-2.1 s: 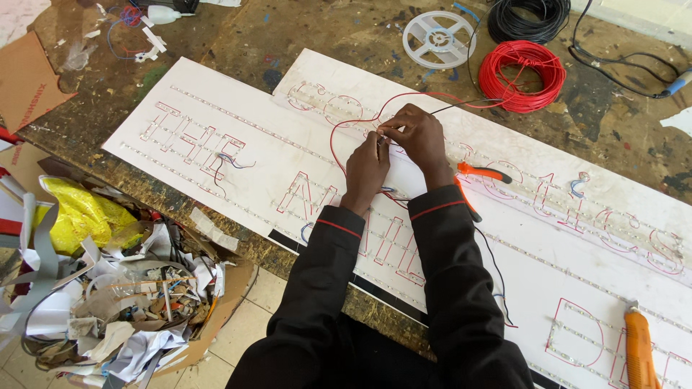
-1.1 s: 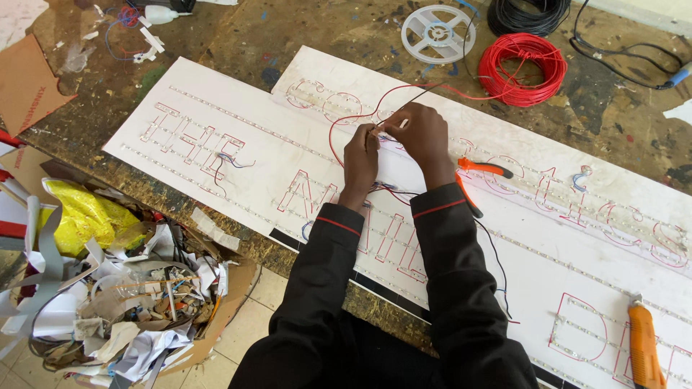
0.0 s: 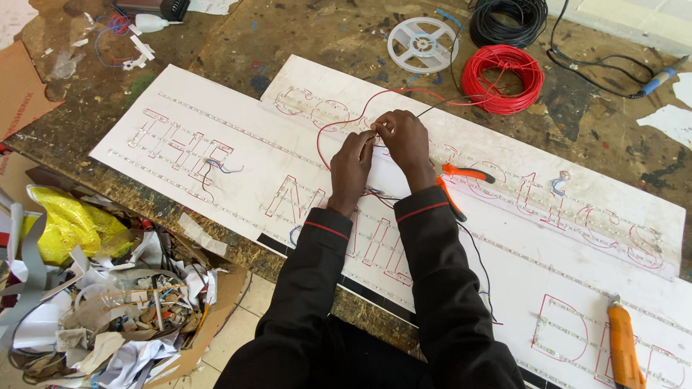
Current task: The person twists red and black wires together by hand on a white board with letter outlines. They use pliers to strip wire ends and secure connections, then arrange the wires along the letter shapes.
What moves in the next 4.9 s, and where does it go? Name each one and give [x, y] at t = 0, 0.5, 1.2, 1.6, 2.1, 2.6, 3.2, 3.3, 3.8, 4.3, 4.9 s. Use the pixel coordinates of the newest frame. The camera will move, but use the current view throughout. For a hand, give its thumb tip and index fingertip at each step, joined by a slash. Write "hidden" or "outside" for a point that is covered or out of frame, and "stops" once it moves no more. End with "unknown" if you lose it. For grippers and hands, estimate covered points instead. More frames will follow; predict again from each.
black wire: [419, 115] [398, 110] [415, 111] [423, 121] [420, 122] [386, 114] [403, 113] [408, 115] [419, 123] [418, 125] [389, 118]
left hand: [372, 139]/[375, 134] [363, 135]/[369, 131] [365, 142]/[372, 136] [370, 141]/[371, 134] [366, 141]/[373, 138] [353, 138]/[367, 137] [359, 140]/[366, 132] [360, 140]/[367, 132] [366, 140]/[367, 136] [363, 141]/[370, 135] [353, 136]/[363, 134]
right hand: [374, 124]/[376, 125] [376, 135]/[377, 133] [367, 128]/[367, 127] [368, 127]/[370, 127] [370, 127]/[369, 127] [370, 134]/[370, 130] [365, 135]/[363, 133] [368, 134]/[365, 130] [368, 127]/[371, 129] [372, 125]/[367, 127] [366, 134]/[367, 137]

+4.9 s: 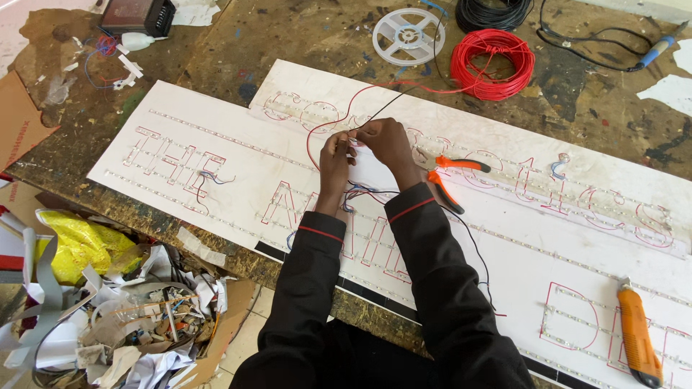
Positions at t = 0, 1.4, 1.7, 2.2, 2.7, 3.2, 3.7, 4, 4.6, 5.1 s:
black wire: [377, 113] [407, 121] [399, 117] [390, 112] [389, 119] [387, 115] [388, 120] [391, 123] stops
left hand: [343, 135]/[353, 132] [357, 144]/[361, 139] [355, 137]/[361, 141] [347, 135]/[357, 143] [347, 135]/[355, 141] [346, 135]/[352, 141] [344, 140]/[343, 133] [348, 141]/[348, 141] stops
right hand: [355, 132]/[357, 134] [369, 126]/[363, 125] [365, 129]/[358, 126] [353, 144]/[351, 133] [355, 133]/[355, 134] [358, 129]/[352, 129] [355, 135]/[356, 138] [355, 134]/[361, 144] [363, 145]/[358, 132] [358, 137]/[356, 139]

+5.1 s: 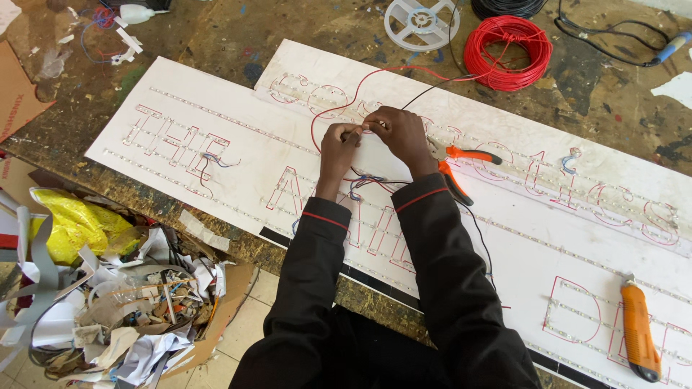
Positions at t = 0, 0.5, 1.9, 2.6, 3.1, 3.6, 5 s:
red wire: [324, 111] [324, 111] [321, 113] [320, 93] [329, 106] [339, 112] [357, 115]
black wire: [405, 107] [408, 107] [394, 109] [390, 119] stops
left hand: [359, 128]/[361, 128] [365, 130]/[363, 127] [319, 129]/[321, 118] [326, 114]/[320, 97] [342, 128]/[333, 104] [351, 158]/[349, 145] [360, 152]/[354, 131]
right hand: [367, 122]/[366, 123] [377, 118]/[371, 118] [397, 118]/[403, 120] [363, 175]/[361, 172] [356, 167]/[360, 177] [355, 170]/[357, 175] [356, 177]/[358, 177]

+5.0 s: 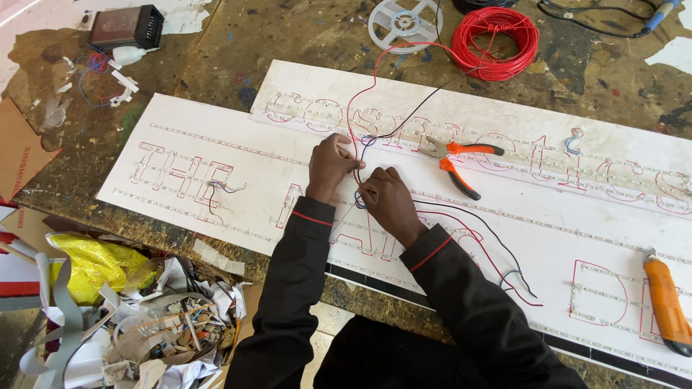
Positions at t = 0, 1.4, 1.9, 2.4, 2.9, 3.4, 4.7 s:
orange-handled pliers: [454, 157] [454, 157] [454, 157] [454, 157] [448, 159] [447, 150] [369, 151]
red wire: [351, 130] [339, 125] [340, 124] [338, 124] [333, 122] [332, 123] [326, 124]
black wire: [391, 133] [356, 114] [345, 112] [353, 114] [354, 123] stops
left hand: [359, 164]/[351, 145] [358, 169]/[356, 164] [357, 167]/[355, 162] [355, 161]/[352, 157] [350, 157]/[347, 153] [343, 147]/[347, 140] [331, 141]/[340, 148]
right hand: [359, 190]/[361, 190] [351, 136]/[355, 104] [347, 141]/[347, 119] [349, 139]/[351, 120] [433, 176]/[463, 153] [445, 153]/[456, 158] [373, 168]/[375, 160]

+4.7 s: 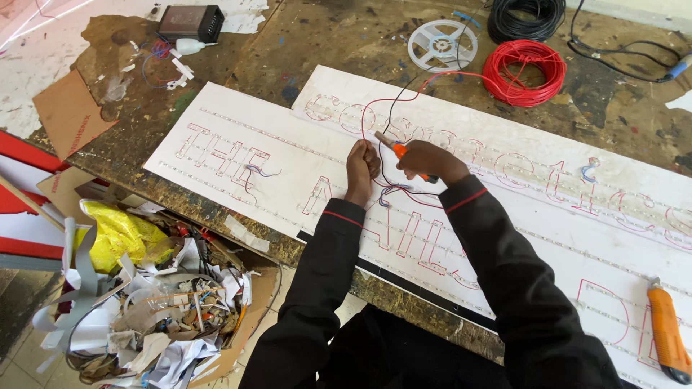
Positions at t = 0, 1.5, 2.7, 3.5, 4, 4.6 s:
orange-handled pliers: [400, 150] [382, 138] [453, 151] [459, 150] stops
red wire: [362, 123] [372, 126] [371, 128] [367, 123] [373, 120] [382, 136]
black wire: [387, 124] [389, 118] [388, 136] [395, 123] [391, 128] [388, 151]
left hand: [364, 140]/[372, 146] [375, 143]/[375, 148] [372, 143]/[384, 140] [369, 143]/[378, 138] [376, 139]/[377, 137] [383, 143]/[384, 139]
right hand: [400, 168]/[402, 162] [393, 141]/[398, 140] [451, 164]/[466, 150] [384, 135]/[383, 132] [407, 129]/[404, 119] [372, 131]/[369, 131]

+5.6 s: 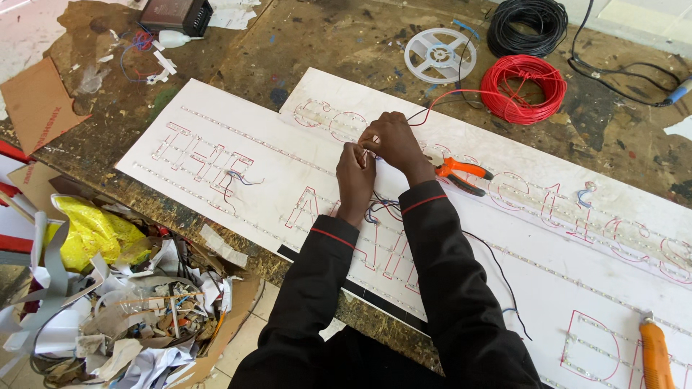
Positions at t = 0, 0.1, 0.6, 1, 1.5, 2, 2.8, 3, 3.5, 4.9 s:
right hand: [355, 147]/[362, 142] [357, 143]/[363, 140] [362, 140]/[365, 144] [374, 143]/[377, 143] [373, 153]/[369, 147] [374, 149]/[370, 150] [367, 145]/[368, 146] [367, 141]/[371, 143] [376, 144]/[374, 142] [361, 145]/[369, 142]

